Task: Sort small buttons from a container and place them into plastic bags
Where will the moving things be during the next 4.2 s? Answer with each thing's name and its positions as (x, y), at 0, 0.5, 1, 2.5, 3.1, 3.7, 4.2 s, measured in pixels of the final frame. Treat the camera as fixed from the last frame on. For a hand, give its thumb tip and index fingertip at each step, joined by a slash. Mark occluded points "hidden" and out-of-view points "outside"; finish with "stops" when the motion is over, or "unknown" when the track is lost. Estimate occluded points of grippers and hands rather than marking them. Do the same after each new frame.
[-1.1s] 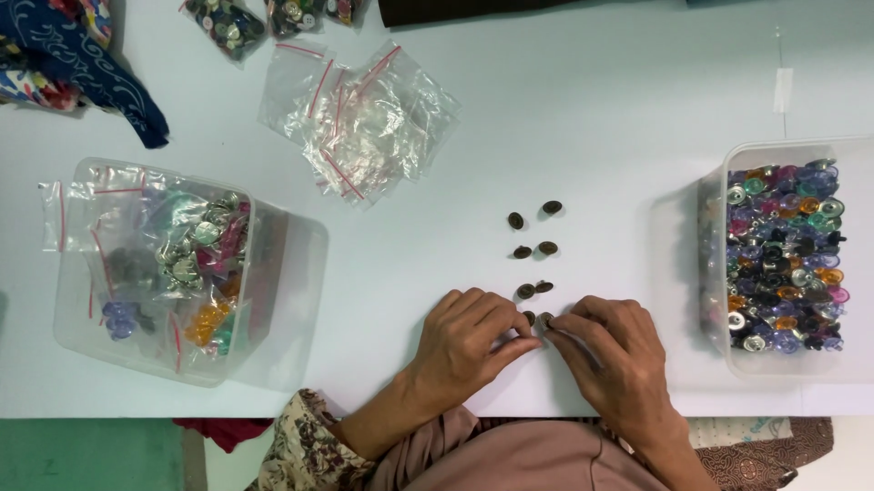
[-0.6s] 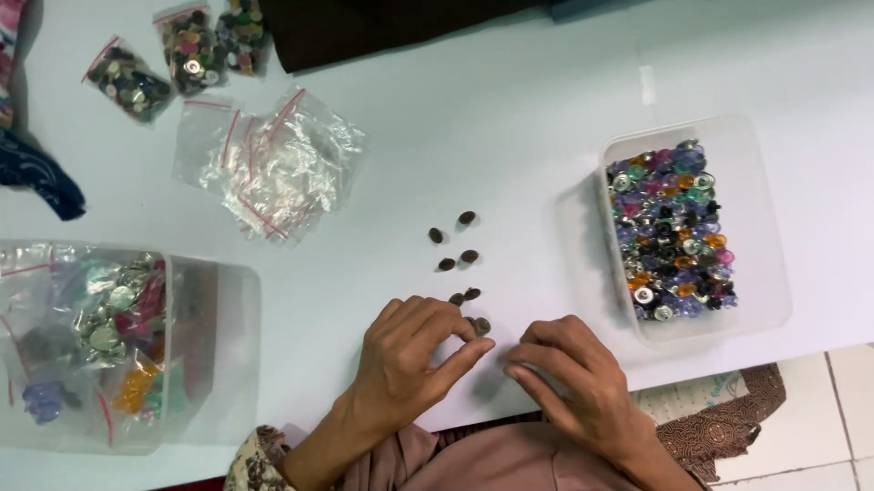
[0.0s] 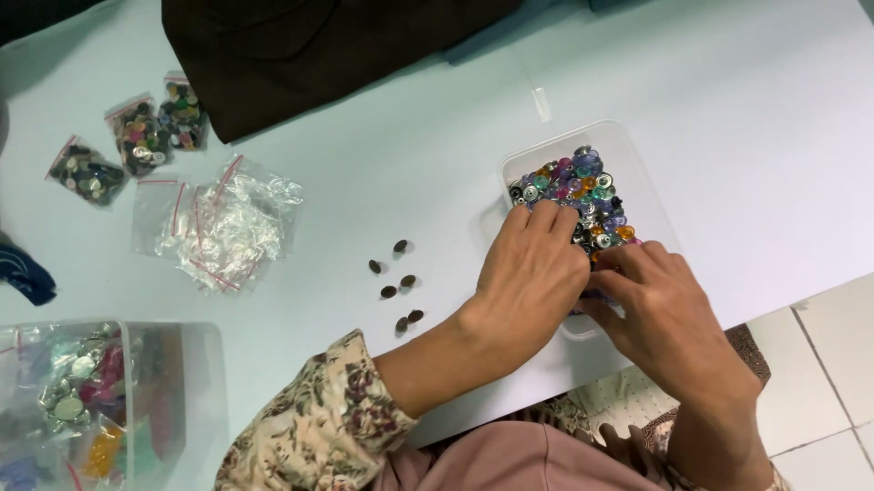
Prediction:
dark brown oval button: hidden hidden hidden hidden hidden (430, 228) (380, 245)
dark brown oval button: hidden hidden hidden (618, 245) (614, 246) (479, 255) (389, 237)
left hand: (566, 273)/(559, 275) (564, 248)/(562, 259) (579, 253)/(545, 253) (572, 219)/(575, 231) (587, 241)/(585, 232) (423, 232)/(417, 228) (373, 250)/(373, 248)
right hand: (581, 305)/(589, 281) (579, 281)/(599, 273) (593, 274)/(596, 257) (628, 246)/(625, 231) (624, 246)/(623, 231) (492, 253)/(488, 234) (397, 230)/(395, 228)

